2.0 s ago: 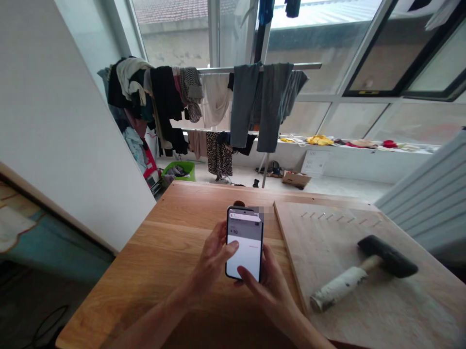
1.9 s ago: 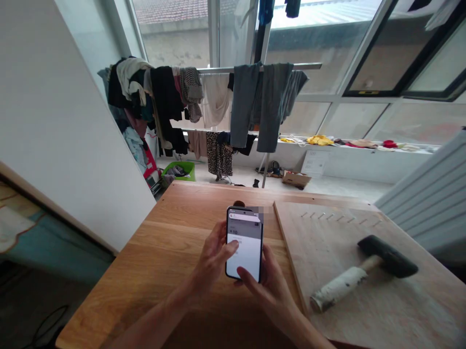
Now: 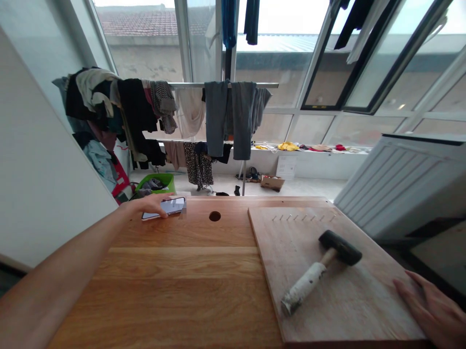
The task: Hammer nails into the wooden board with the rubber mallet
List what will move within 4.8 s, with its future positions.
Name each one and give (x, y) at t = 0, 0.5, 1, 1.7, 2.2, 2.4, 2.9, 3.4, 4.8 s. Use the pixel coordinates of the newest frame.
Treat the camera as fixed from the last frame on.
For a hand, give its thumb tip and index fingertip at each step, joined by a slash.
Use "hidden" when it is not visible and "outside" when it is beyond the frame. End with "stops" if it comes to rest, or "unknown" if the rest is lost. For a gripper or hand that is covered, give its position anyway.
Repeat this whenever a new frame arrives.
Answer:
wooden board: hidden (296, 270) (257, 274) (249, 273) (249, 273) (249, 273) (249, 273) (216, 278) (277, 284)
left hand: (165, 216)/(174, 197) (207, 232)/(212, 223) (219, 227)/(218, 226) (223, 219)/(224, 224) (234, 224)/(236, 228) (238, 222)/(240, 227) (191, 258)/(197, 242) (138, 317)/(144, 296) (210, 310)/(212, 292)

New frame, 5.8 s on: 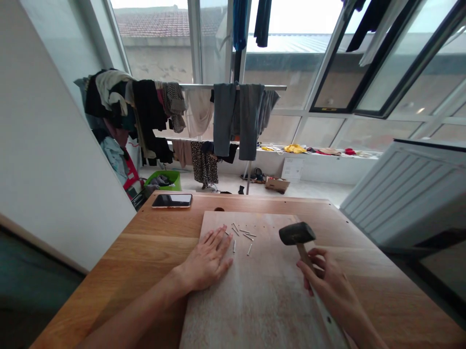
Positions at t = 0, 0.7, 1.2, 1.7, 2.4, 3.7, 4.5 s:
rubber mallet: (312, 273) (281, 246) (285, 248) (289, 248) (296, 252) (292, 256) (293, 257)
metal nail: (235, 227) (228, 226) (244, 221) (271, 220) stops
metal nail: (248, 238) (248, 238) (248, 238) (248, 238) (248, 238) hidden (262, 220)
left hand: (230, 261)/(232, 239) (225, 227)/(227, 225) (242, 221)/(245, 220) (270, 221)/(273, 220) (272, 223)/(273, 218) (241, 234)/(244, 230) (255, 222)/(260, 224)
right hand: (296, 260)/(307, 257) (266, 228)/(266, 229) (273, 224)/(272, 224) (279, 221)/(277, 222) (285, 225)/(283, 224) (279, 228)/(279, 229) (279, 228)/(277, 227)

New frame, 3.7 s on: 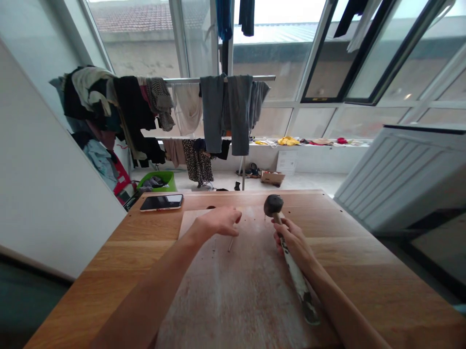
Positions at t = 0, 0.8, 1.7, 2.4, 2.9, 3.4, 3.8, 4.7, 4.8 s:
rubber mallet: (286, 251) (287, 253) (284, 253) (284, 253) (282, 254) (283, 254) (283, 253) (272, 258) (272, 257)
metal nail: hidden hidden hidden hidden hidden (233, 229) (246, 215) stops
left hand: (234, 232)/(237, 228) (249, 219)/(254, 221) (256, 220)/(260, 221) (256, 218)/(256, 218) (247, 221)/(249, 216) (227, 231)/(228, 231) (247, 216)/(250, 214) (245, 219)/(250, 213) (245, 219)/(249, 212)
right hand: (272, 223)/(273, 224) (272, 223)/(270, 222) (269, 224)/(266, 223) (268, 224)/(264, 222) (267, 224)/(263, 223) (268, 225)/(264, 223) (269, 224)/(266, 223) (256, 228)/(255, 230) (256, 229)/(253, 229)

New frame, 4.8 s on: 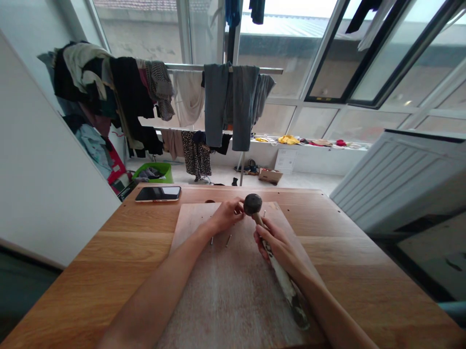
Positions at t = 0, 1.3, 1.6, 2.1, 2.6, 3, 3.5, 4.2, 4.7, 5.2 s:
rubber mallet: (270, 254) (267, 247) (254, 251) (254, 253) (255, 253) (254, 254) (244, 249) (251, 249) stops
metal nail: (229, 240) (229, 240) (229, 240) (229, 240) (229, 240) (229, 240) (229, 240) (229, 240) (220, 219) (216, 216)
metal nail: hidden hidden hidden hidden (225, 204) (227, 211) (226, 214) stops
left hand: (243, 214)/(248, 208) (237, 215)/(238, 213) (236, 216)/(238, 209) (212, 221)/(213, 218) (222, 211)/(226, 207) (226, 213)/(229, 210) (225, 214)/(229, 209) (227, 237)/(220, 231) (216, 221)/(216, 223) (211, 217)/(214, 219)
right hand: (256, 225)/(252, 224) (252, 215)/(252, 222) (242, 222)/(240, 222) (241, 222)/(239, 222) (241, 222)/(241, 225) (241, 223)/(239, 222) (233, 218)/(230, 217) (241, 219)/(239, 220) stops

